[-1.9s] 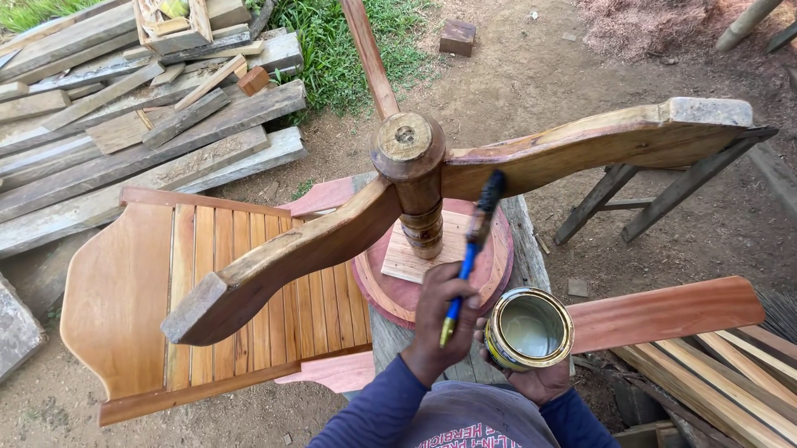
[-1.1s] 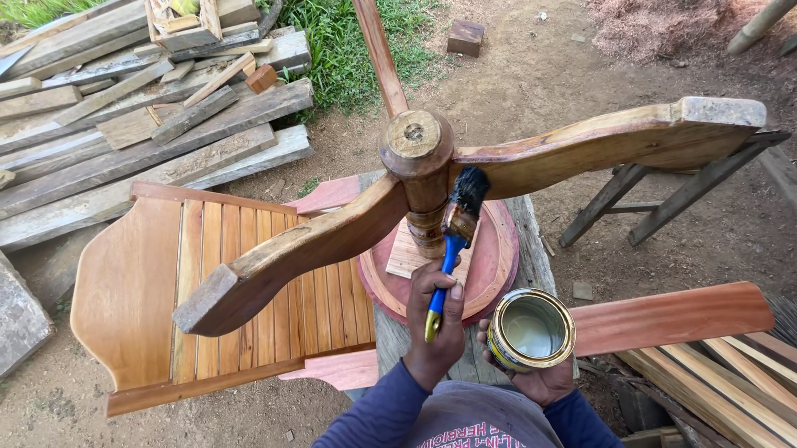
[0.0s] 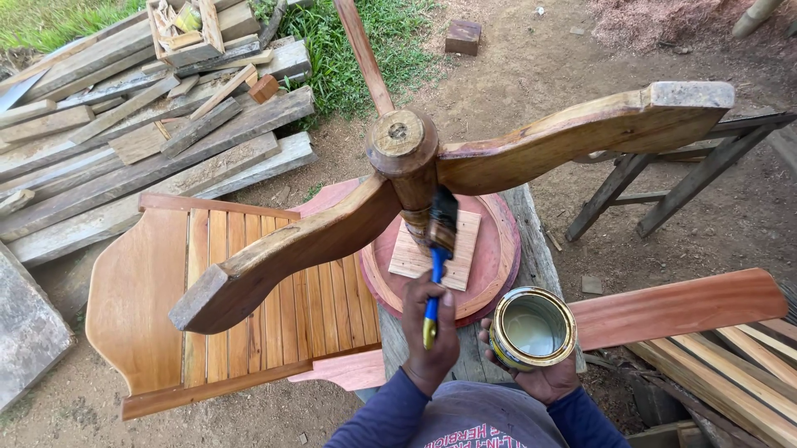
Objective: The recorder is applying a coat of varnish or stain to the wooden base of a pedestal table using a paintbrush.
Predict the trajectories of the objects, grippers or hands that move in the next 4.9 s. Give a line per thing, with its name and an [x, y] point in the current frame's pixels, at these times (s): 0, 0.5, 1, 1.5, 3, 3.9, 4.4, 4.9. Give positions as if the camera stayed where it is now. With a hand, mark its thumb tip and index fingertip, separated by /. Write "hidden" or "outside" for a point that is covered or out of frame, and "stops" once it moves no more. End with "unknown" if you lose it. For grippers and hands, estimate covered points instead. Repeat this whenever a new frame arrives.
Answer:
blue-handled paintbrush: [438, 256] [452, 250] [483, 244] [403, 315] outside hidden hidden [44, 167]
open tin of varnish: [533, 330] [536, 333] [525, 330] [510, 340] outside [51, 318] [34, 244] [66, 210]
left hand: [448, 295]/[442, 289] [459, 283]/[453, 276] [486, 287]/[479, 277] [404, 342]/[399, 334] outside unknown
right hand: [561, 314]/[503, 308] [564, 317]/[504, 312] [563, 320]/[494, 311] [538, 325]/[482, 321] [118, 416]/[101, 438] [92, 304]/[67, 295] [74, 240]/[53, 228] [96, 213]/[88, 192]

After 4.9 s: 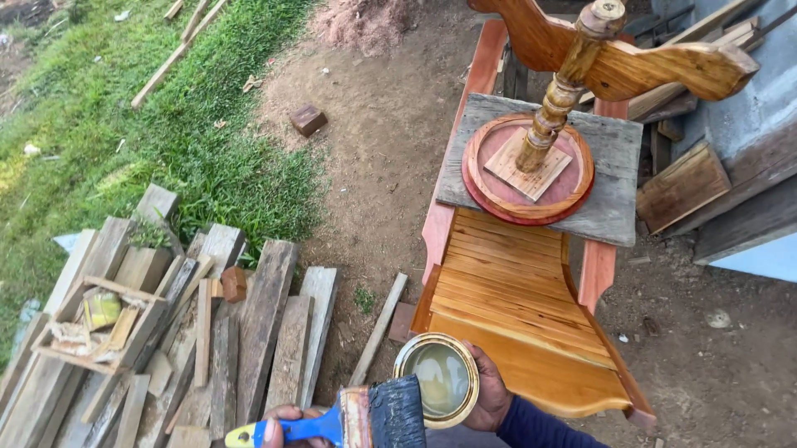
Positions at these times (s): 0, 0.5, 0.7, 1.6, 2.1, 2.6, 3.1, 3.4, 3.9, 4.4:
blue-handled paintbrush: [331, 423] [356, 306] [380, 284] [334, 174] [345, 156] [384, 147] [416, 101] [440, 77] [452, 61] [448, 75]
open tin of varnish: [436, 380] [443, 324] [459, 321] [383, 234] [402, 228] [428, 218] [432, 208] [448, 205] [461, 209] [473, 199]
left hand: [267, 414]/[291, 406] [309, 277]/[328, 280] [340, 253]/[356, 257] [314, 148]/[326, 156] [325, 134]/[338, 141] [368, 123]/[380, 130] [406, 79]/[420, 82] [430, 57]/[449, 46] [441, 48]/[457, 39] [436, 63]/[452, 53]
right hand: [463, 340]/[426, 347] [479, 305]/[439, 297] [497, 311]/[455, 295] [410, 242]/[390, 217] [424, 236]/[404, 214] [455, 227]/[438, 206] [448, 218]/[439, 195] [466, 213]/[457, 192] [480, 215]/[469, 197] [494, 206]/[480, 188]

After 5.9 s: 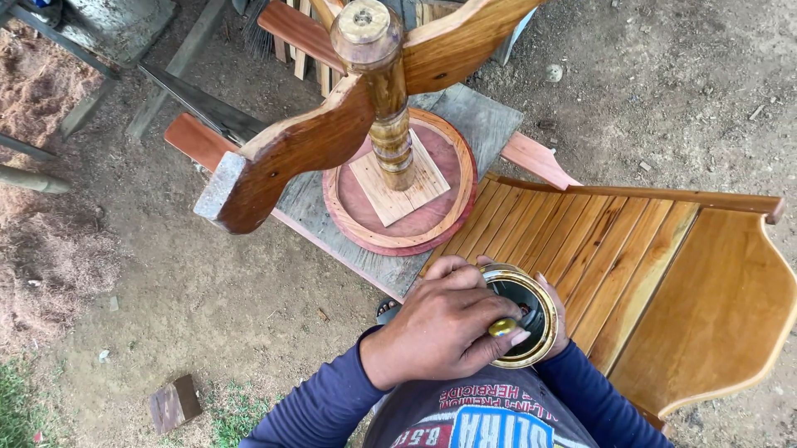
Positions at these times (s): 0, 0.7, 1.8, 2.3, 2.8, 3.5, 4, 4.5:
blue-handled paintbrush: [514, 320] [514, 328] [424, 287] [427, 284] [438, 267] [508, 120] [428, 146] [523, 115]
open tin of varnish: [512, 316] [512, 323] [502, 287] [504, 273] [514, 270] [528, 300] stops
left hand: [516, 344]/[514, 317] [511, 353]/[518, 328] [377, 284]/[394, 276] [388, 286]/[406, 281] [389, 279]/[406, 267] [502, 166]/[495, 136] [433, 186]/[424, 162] [521, 159]/[518, 132]
right hand: [540, 269]/[482, 262] [536, 277]/[496, 276] [536, 269]/[486, 262] [541, 266]/[494, 252] [552, 263]/[499, 248] [569, 300]/[512, 279] stops

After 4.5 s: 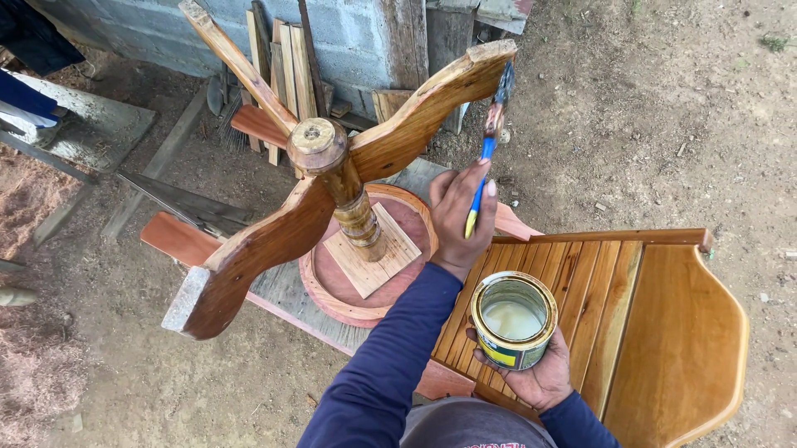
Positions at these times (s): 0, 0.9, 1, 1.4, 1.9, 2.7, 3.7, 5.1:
blue-handled paintbrush: [487, 149] [397, 205] [391, 212] [444, 178] [427, 171] [385, 191] [441, 155] [466, 129]
left hand: [490, 187]/[484, 164] [410, 235]/[402, 215] [414, 240]/[408, 223] [467, 211]/[461, 196] [433, 205]/[428, 195] [403, 220]/[400, 209] [451, 191]/[449, 176] [475, 161]/[472, 149]

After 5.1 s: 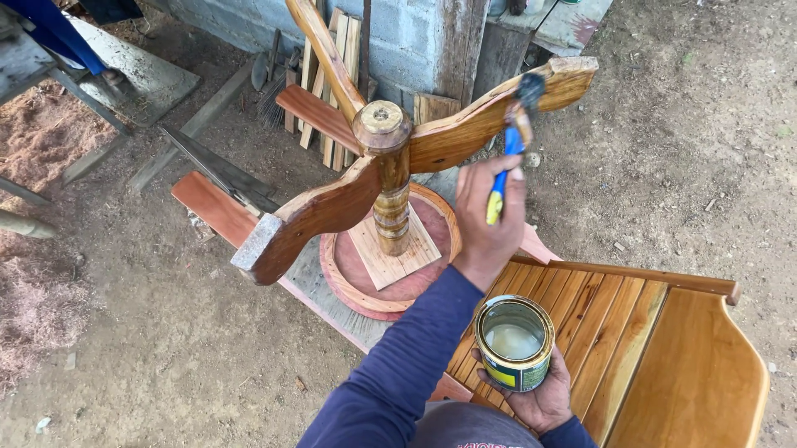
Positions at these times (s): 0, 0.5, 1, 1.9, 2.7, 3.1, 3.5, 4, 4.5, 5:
blue-handled paintbrush: [513, 144] [466, 177] [414, 216] [422, 223] [425, 222] [456, 210] [464, 205] [427, 218] [498, 176] [544, 153]
left hand: [517, 176]/[516, 164] [468, 213]/[468, 200] [432, 242]/[428, 229] [439, 252]/[437, 239] [441, 251]/[438, 237] [476, 241]/[470, 228] [473, 240]/[471, 228] [448, 243]/[441, 232] [527, 206]/[517, 193] [568, 192]/[564, 173]
right hand: [552, 336]/[503, 322] [550, 339]/[504, 324] [556, 340]/[509, 324] [551, 344]/[504, 330] [555, 343]/[506, 330] [554, 343]/[507, 330] [555, 347]/[508, 333] [556, 346]/[509, 332] [558, 346]/[511, 332] [562, 348]/[515, 334]

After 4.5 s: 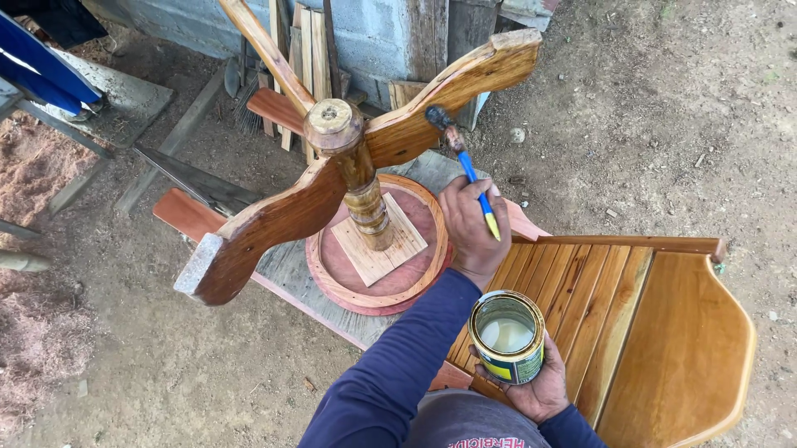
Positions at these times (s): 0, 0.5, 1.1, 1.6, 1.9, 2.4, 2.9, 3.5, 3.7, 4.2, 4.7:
blue-handled paintbrush: [466, 165] [508, 138] [489, 138] [507, 122] [522, 118] [507, 124] [527, 104] [522, 111] [466, 147] [506, 118] [510, 113]
left hand: [498, 193]/[487, 181] [536, 176]/[529, 157] [513, 177]/[508, 161] [520, 165]/[518, 146] [530, 163]/[529, 146] [514, 166]/[512, 149] [530, 139]/[525, 125] [524, 153]/[521, 138] [493, 178]/[485, 167] [512, 160]/[510, 144] [511, 149]/[500, 137]

